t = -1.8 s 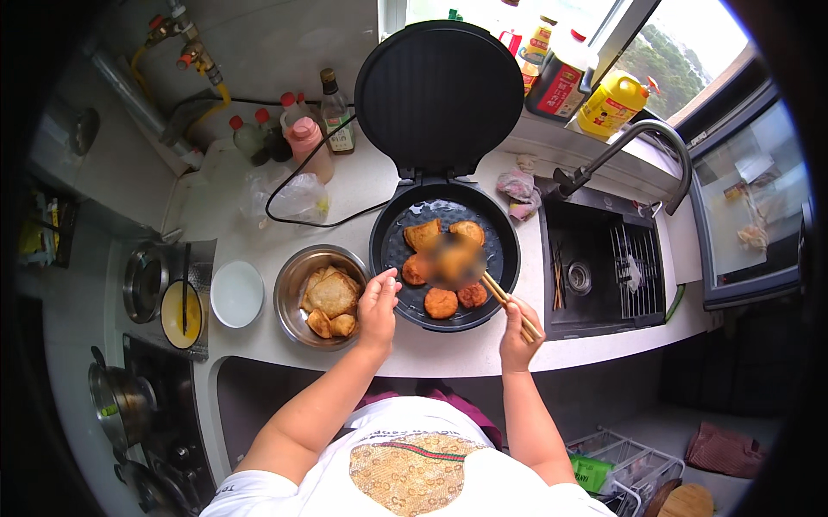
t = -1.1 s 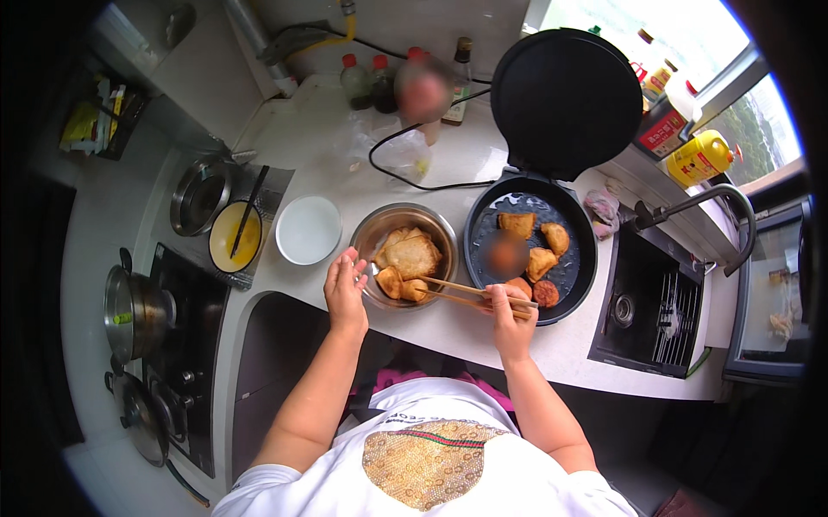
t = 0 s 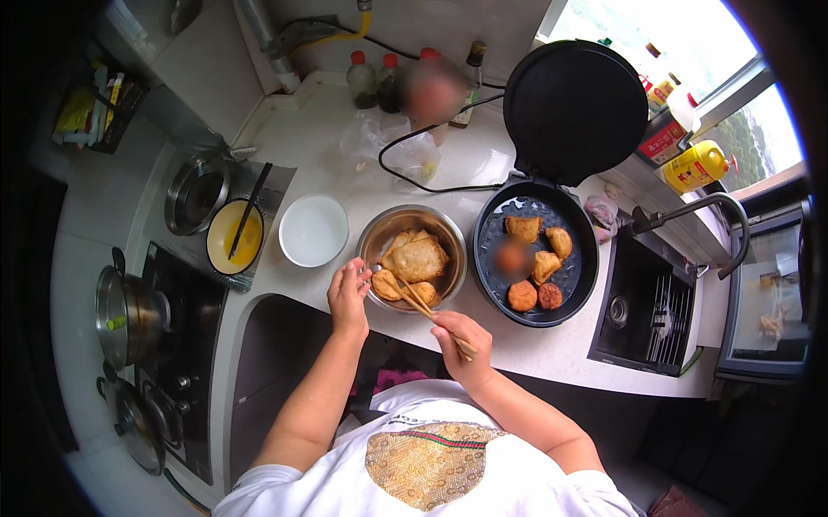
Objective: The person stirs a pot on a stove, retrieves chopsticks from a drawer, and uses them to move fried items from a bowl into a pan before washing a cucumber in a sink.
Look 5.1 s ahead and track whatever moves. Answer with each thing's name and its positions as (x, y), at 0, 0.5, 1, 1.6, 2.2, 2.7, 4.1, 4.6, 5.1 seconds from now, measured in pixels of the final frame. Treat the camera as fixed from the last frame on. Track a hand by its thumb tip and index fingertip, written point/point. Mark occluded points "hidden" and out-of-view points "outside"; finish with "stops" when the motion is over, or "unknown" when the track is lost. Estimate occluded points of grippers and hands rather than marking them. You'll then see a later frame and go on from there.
wooden chopsticks: (430, 314) (425, 309) (421, 309) (440, 285) (595, 312) (588, 299) (462, 307) (448, 313) (464, 295)
fried dumpling: (386, 284) (382, 278) (384, 273) (393, 268) (567, 267) (554, 259) (571, 259) stops
fried dumpling: (422, 293) (422, 293) (422, 293) (422, 293) (422, 293) (422, 293) (415, 293) (403, 288) (399, 278)
left hand: (348, 264)/(358, 260) (346, 262)/(357, 260) (346, 263)/(357, 260) (356, 262)/(365, 259) (490, 258)/(497, 257) (494, 259)/(498, 259) (361, 260)/(373, 258) (362, 263)/(374, 260) (357, 268)/(368, 265)
right hand: (437, 326)/(440, 320) (434, 317)/(435, 311) (426, 319)/(429, 313) (462, 284)/(456, 284) (622, 330)/(609, 328) (613, 314)/(601, 312) (472, 314)/(478, 311) (453, 322)/(458, 314) (481, 298)/(478, 293)

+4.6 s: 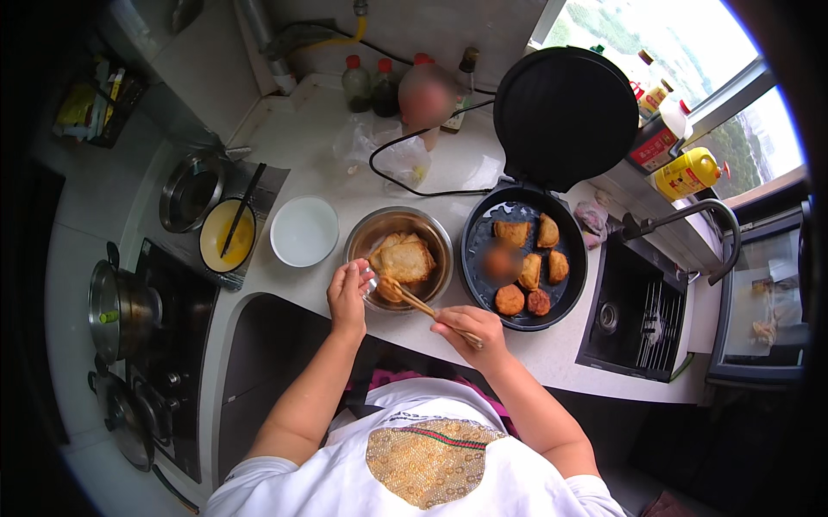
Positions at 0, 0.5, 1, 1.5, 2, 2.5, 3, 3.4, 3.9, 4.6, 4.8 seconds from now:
wooden chopsticks: (433, 314) (451, 297) (416, 310) (443, 315) (549, 282) (556, 281) (547, 255) (546, 258) (540, 268) (544, 271) (547, 286)
fried dumpling: (391, 290) (387, 279) (387, 278) (399, 273) (501, 243) (504, 243) (500, 235) (485, 246) (488, 248) (501, 239) (501, 238)
fried dumpling: (511, 233) (511, 233) (511, 233) (511, 233) (511, 233) (511, 233) (511, 233) (514, 235) (536, 237) stops
left hand: (351, 264)/(363, 262) (346, 269)/(357, 266) (352, 270)/(361, 268) (350, 273)/(359, 271) (378, 268)/(388, 268) (386, 277)/(394, 277) unknown
right hand: (439, 324)/(444, 316) (467, 301)/(465, 295) (417, 322)/(423, 312) (458, 324)/(460, 323) (560, 281)/(557, 278) (573, 280)/(567, 278) (577, 255)/(566, 257) (563, 258)/(556, 257) (560, 267)/(554, 265) (560, 279)/(557, 278) (568, 290)/(562, 288)

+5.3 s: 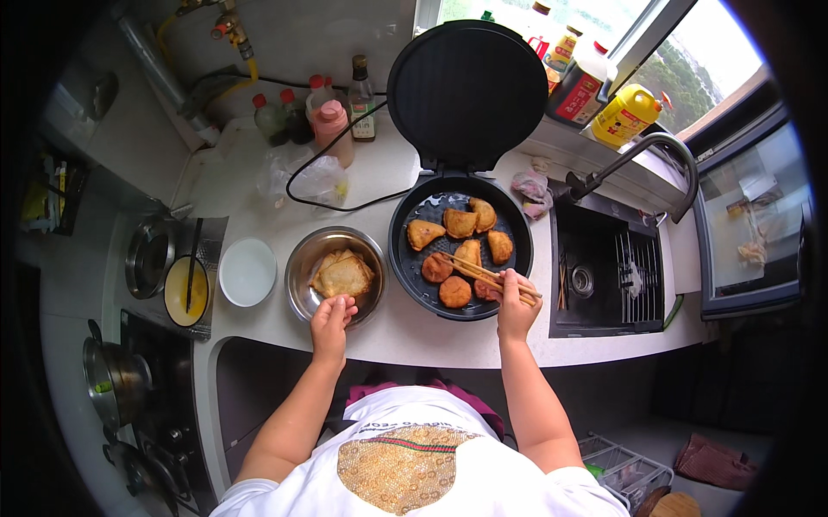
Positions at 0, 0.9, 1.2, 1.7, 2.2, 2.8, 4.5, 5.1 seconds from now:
wooden chopsticks: (488, 277) (491, 249) (476, 255) (420, 280) (332, 297) (332, 307) stops
black electric pan lid: (467, 93) (467, 93) (467, 93) (467, 93) (467, 93) (467, 93) (468, 228) (464, 237)
left hand: (339, 299)/(347, 297) (334, 301)/(342, 299) (340, 296)/(347, 294) (321, 279)/(330, 275) (283, 305)/(293, 300) (319, 275)/(325, 269) (465, 322)/(471, 314) (459, 333)/(462, 325)
right hand: (511, 271)/(505, 270) (506, 243)/(500, 242) (488, 255)/(483, 253) (425, 297)/(429, 284) (341, 345)/(333, 320) (374, 324)/(348, 303) (481, 276)/(470, 267) (466, 319)/(460, 303)

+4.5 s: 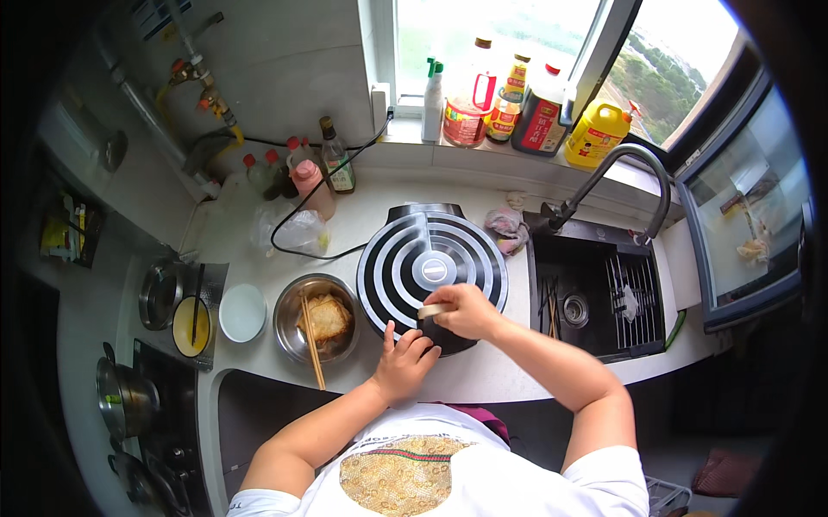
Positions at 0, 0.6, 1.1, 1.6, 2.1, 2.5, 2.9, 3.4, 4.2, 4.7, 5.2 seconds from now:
green cucumber: (675, 328) (675, 328) (675, 328) (675, 328) (672, 333) (630, 326) (602, 282) (601, 274) (587, 304) (593, 293) (581, 316)
faucet lever handle: (547, 209) (547, 209) (547, 209) (547, 209) (547, 209) (547, 209) (562, 210) (579, 208) stops
left hand: (430, 357)/(435, 350) (426, 368)/(429, 360) (462, 392)/(468, 387) (597, 385)/(600, 377) (639, 355)/(636, 351) (629, 325)/(622, 319) (565, 230)/(552, 225) (565, 253)/(565, 263) (559, 273)/(563, 283) (585, 277)/(584, 286) (582, 291)/(586, 306)
right hand: (438, 314)/(430, 306) (432, 355)/(423, 340) (483, 394)/(486, 378) (628, 368)/(634, 361) (666, 334)/(666, 338) (623, 344)/(614, 338) (599, 291)/(591, 296) (595, 277)/(591, 286) (599, 319)/(592, 309) (596, 305)/(591, 319) (571, 278)/(565, 289)

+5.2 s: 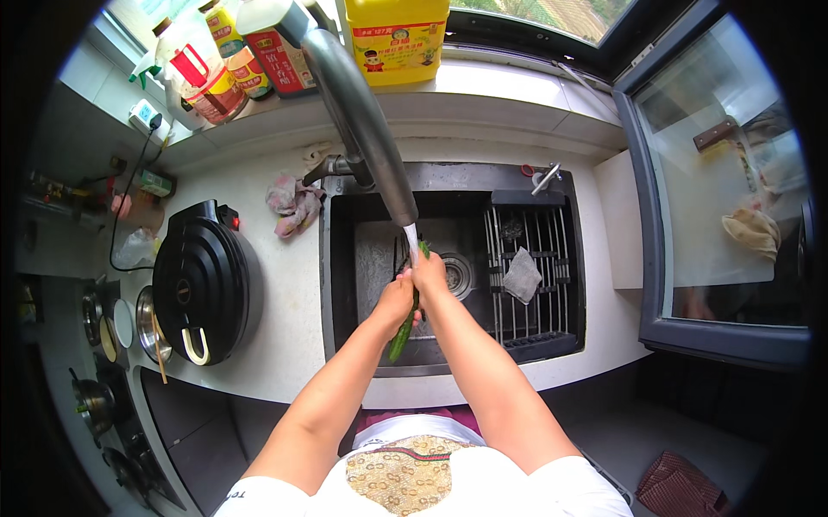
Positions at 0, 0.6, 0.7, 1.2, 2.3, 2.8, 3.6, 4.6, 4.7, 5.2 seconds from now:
green cucumber: (409, 308) (410, 308) (415, 308) (420, 289) (429, 277) (397, 268) (414, 285) (389, 300) (397, 306) (462, 323)
left hand: (411, 272)/(424, 291) (404, 299)/(417, 328) (409, 293)/(424, 317) (432, 244)/(440, 276) (420, 309)/(415, 291) (389, 305)/(369, 296) (385, 260)/(365, 214) (379, 280)/(385, 269) (377, 282)/(386, 273) (430, 280)/(443, 289)
right hand: (415, 246)/(411, 260) (431, 242)/(423, 257) (438, 247)/(427, 260) (452, 216)/(440, 233) (435, 246)/(446, 243) (420, 233)/(422, 226) (410, 276)/(423, 244) (433, 322)/(438, 300) (436, 327)/(443, 305) (525, 370)/(547, 341)

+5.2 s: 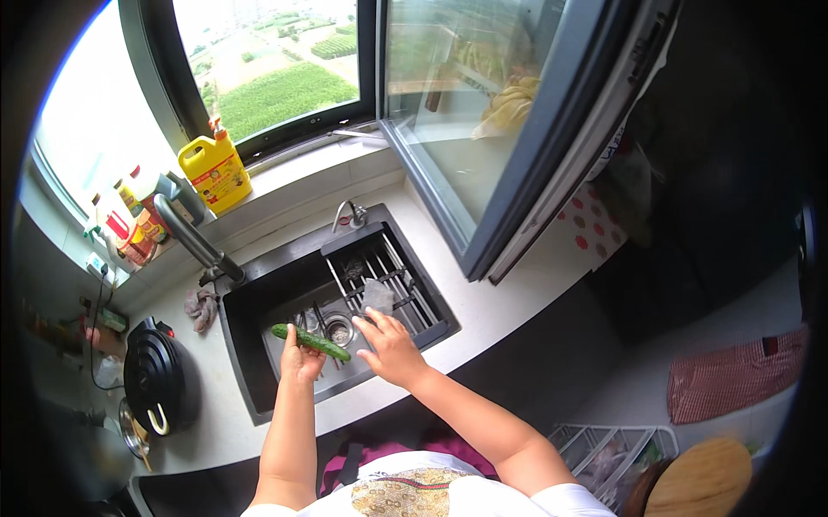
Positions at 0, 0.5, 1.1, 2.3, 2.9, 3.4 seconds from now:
green cucumber: (312, 341) (412, 293) (349, 289) (491, 146) (545, 133) (535, 107)
gray-framed window sash: (485, 110) (485, 118) (380, 108) (404, 31) stops
small cream cloth: (508, 110) (508, 110) (508, 110) (507, 112) (585, 106) (570, 98)
left hand: (288, 324)/(304, 329) (389, 264)/(416, 266) (344, 280)/(361, 262) (479, 116)/(495, 126) (541, 124)/(553, 127) (507, 81)/(545, 87)
right hand: (361, 352)/(356, 319) (528, 243)/(548, 226) (421, 276)/(416, 253) (521, 113)/(521, 101) (602, 95)/(597, 97) (582, 96)/(573, 80)

